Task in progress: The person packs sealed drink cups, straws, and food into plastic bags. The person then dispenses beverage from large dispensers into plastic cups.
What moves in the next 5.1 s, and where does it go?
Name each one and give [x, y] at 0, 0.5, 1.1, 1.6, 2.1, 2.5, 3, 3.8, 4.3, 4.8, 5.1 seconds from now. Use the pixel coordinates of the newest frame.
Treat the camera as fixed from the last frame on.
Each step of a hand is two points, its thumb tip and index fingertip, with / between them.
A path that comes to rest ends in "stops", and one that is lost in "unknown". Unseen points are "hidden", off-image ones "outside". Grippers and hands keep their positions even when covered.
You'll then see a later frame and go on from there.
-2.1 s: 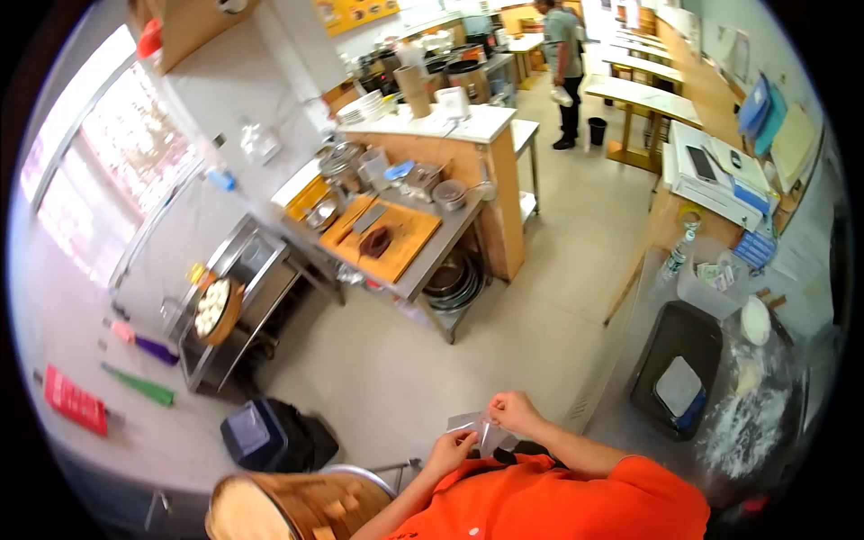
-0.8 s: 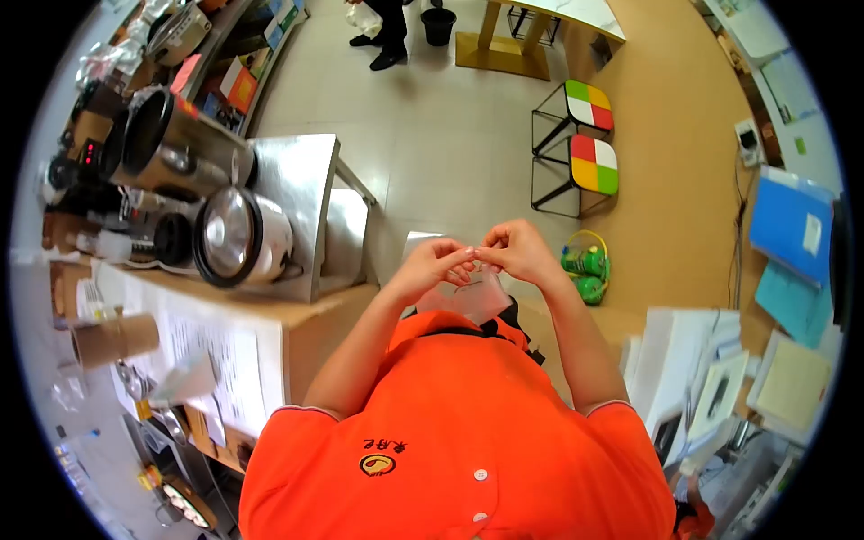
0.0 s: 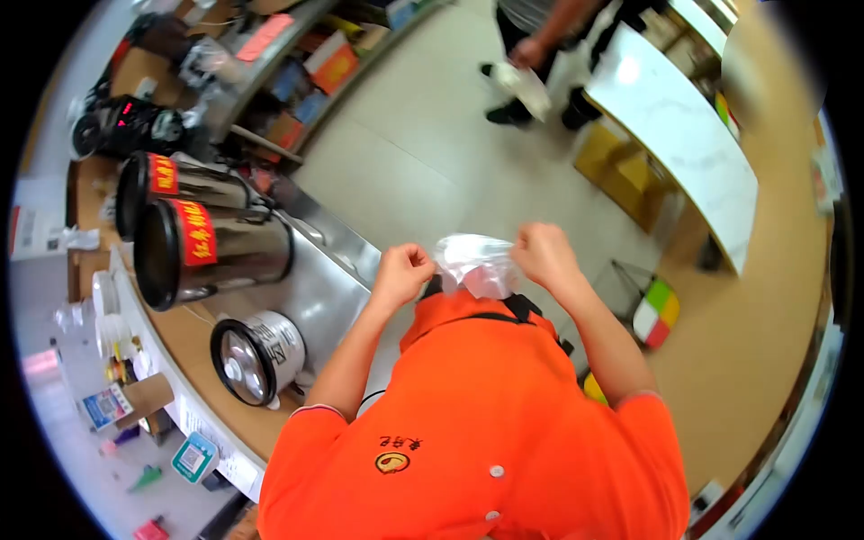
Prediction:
clear plastic carrier bag: [477, 265] [394, 129] [326, 83] [220, 63] [189, 69] [191, 59] [189, 69] [186, 60] [191, 55] [180, 66] [168, 72]
sealed drink cup with printed lid: hidden [226, 68] [226, 68] [220, 64] [221, 41] [216, 51] [219, 67] [203, 64] stops
sealed drink cup with printed lid: hidden [211, 59] [211, 59] [211, 59] [211, 59] [211, 59] [211, 59] [184, 48] [196, 78] [209, 87] hidden
left hand: [439, 266]/[431, 274] [328, 167]/[322, 150] [305, 111]/[306, 109] [202, 84]/[206, 84] [175, 89]/[177, 89] [179, 76]/[180, 76] [173, 91]/[176, 90] [171, 83]/[175, 83] [176, 84]/[178, 85] [168, 91]/[170, 91] [158, 90]/[161, 89]
right hand: [525, 245]/[528, 248] [452, 86]/[447, 84] [373, 70]/[368, 71] [208, 59]/[210, 40] [203, 44]/[201, 31] [197, 56]/[199, 49] [213, 66]/[208, 63] [185, 44]/[179, 41] [194, 81]/[185, 82] [204, 84]/[201, 86] [205, 92]/[198, 93]

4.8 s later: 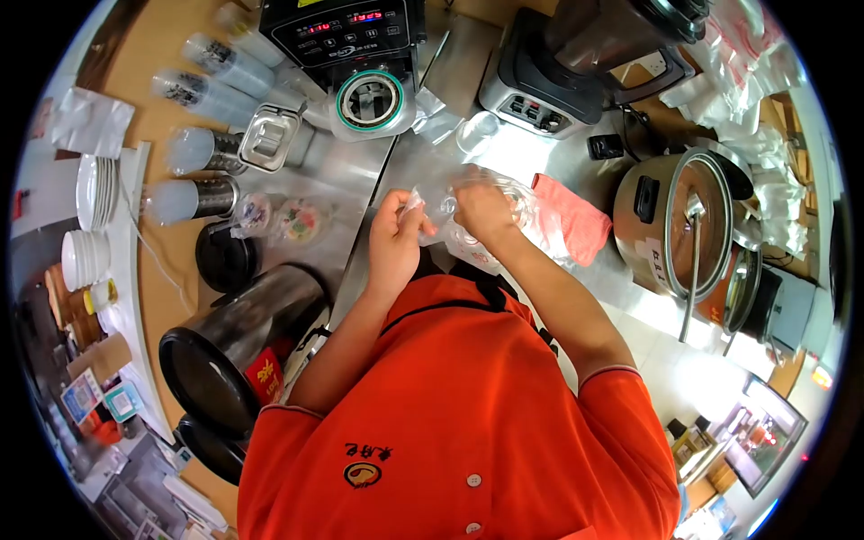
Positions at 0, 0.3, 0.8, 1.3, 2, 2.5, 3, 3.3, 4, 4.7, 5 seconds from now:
clear plastic carrier bag: [486, 220] [467, 202] [463, 245] [451, 231] [471, 207] [426, 208] [395, 239] [412, 239] [438, 217] [443, 214] [450, 214]
sealed drink cup with printed lid: [462, 207] hidden hidden hidden hidden hidden hidden hidden [454, 189] stops
sealed drink cup with printed lid: [300, 220] [300, 220] [300, 220] [293, 212] [430, 210] [414, 193] [415, 197] [415, 199] [415, 206] stops
sealed drink cup with printed lid: [255, 213] [255, 213] [255, 213] [255, 213] [255, 213] [255, 213] [255, 213] [237, 213] [474, 240] [456, 234] [454, 228]
left hand: [420, 200]/[419, 209] [415, 179]/[420, 188] [423, 218]/[431, 215] [410, 227]/[421, 217] [400, 208]/[413, 189] [377, 209]/[384, 185] [379, 225]/[381, 214] [389, 231]/[389, 214] [407, 222]/[392, 172] [418, 232]/[383, 184] [424, 245]/[408, 187]
right hand: [464, 204]/[461, 189] [447, 209]/[450, 177] [297, 226]/[264, 201] [311, 222]/[277, 192] [429, 234]/[434, 175] [407, 221]/[399, 199] [256, 235]/[227, 198] [254, 228]/[232, 200] [485, 262]/[476, 209] [474, 256]/[469, 199] [467, 250]/[467, 197]

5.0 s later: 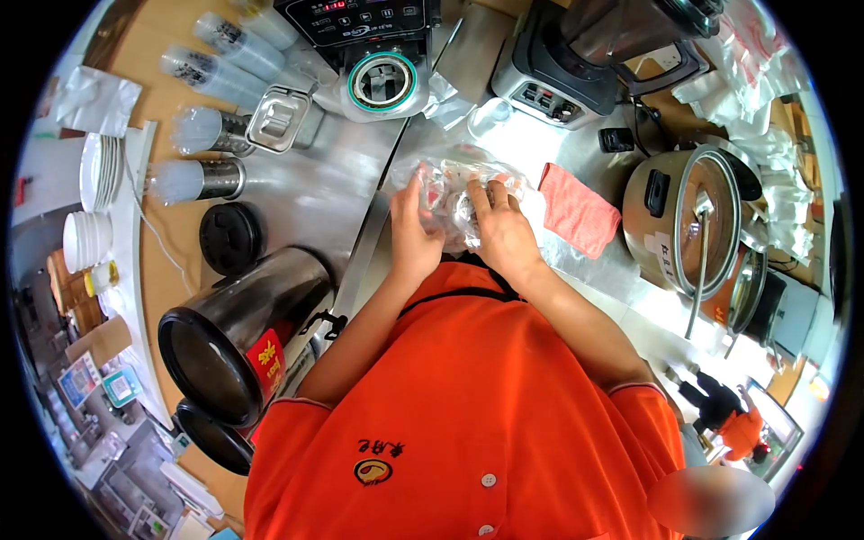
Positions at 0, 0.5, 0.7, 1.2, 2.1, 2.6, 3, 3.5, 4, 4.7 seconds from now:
clear plastic carrier bag: [462, 197] [458, 186] [465, 181] [521, 177] [611, 456] [608, 438] [638, 425] hidden hidden hidden
sealed drink cup with printed lid: [502, 184] [502, 184] [502, 184] [533, 185] hidden hidden hidden hidden hidden hidden
left hand: [434, 228]/[420, 167] [446, 214]/[406, 145] [441, 201]/[403, 139] [518, 233]/[520, 216] [592, 341]/[592, 339] [561, 386]/[561, 383] [556, 380]/[553, 375] [564, 260]/[572, 248] [564, 313]/[582, 307] [412, 488]/[417, 490]
right hand: [478, 235]/[479, 181] [476, 210]/[468, 180] [496, 227]/[491, 186] [522, 193]/[497, 202] [622, 455]/[623, 452] [622, 444]/[620, 441] [612, 422]/[622, 414] [437, 416]/[437, 414] [390, 402]/[383, 397] [315, 437]/[314, 431]

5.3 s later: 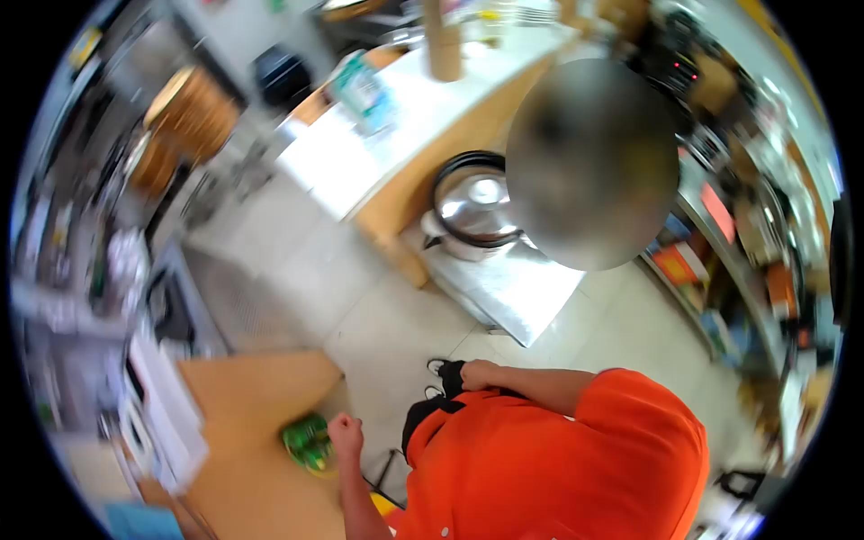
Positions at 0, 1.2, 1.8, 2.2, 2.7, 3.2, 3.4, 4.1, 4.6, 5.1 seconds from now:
clear open plastic cup: hidden [705, 150] [703, 171] [696, 237] [634, 223] [630, 214] stops
left hand: [355, 423]/[349, 431] [717, 164]/[714, 145] [719, 170]/[710, 162] [716, 234]/[700, 219] [657, 226]/[636, 215] [650, 214]/[630, 197] [649, 215]/[630, 198] [657, 207]/[630, 196] stops
right hand: [467, 385]/[472, 384] [702, 333]/[698, 337] [748, 200]/[742, 205] [711, 219]/[699, 205] [664, 185]/[660, 182] [653, 184]/[656, 192] [651, 185]/[654, 194] [661, 179]/[663, 193] [666, 185]/[667, 198] [667, 189]/[669, 201]

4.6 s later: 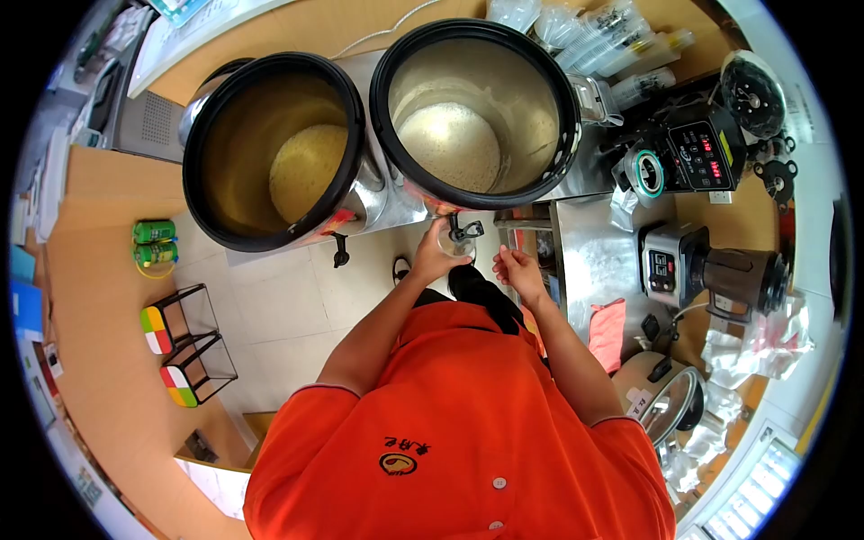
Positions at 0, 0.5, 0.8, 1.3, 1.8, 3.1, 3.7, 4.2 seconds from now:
right hand: [503, 245]/[496, 261] [502, 251]/[496, 268] [502, 256]/[495, 270] [501, 258]/[495, 271] [501, 262]/[496, 273] stops

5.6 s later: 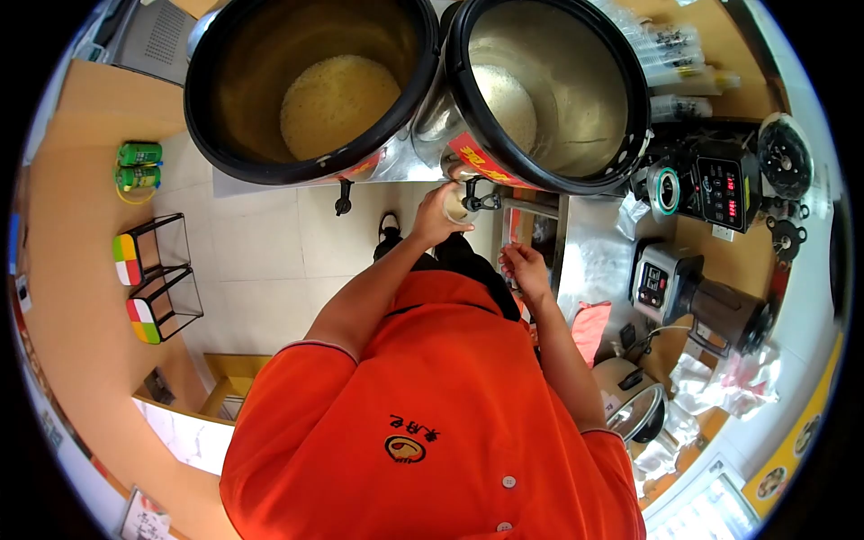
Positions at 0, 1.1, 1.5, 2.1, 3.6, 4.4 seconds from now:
right hand: [508, 245]/[502, 251] [494, 200]/[491, 198] [495, 201]/[490, 200] [493, 201]/[488, 201] [492, 210]/[486, 212] [485, 211]/[487, 215]

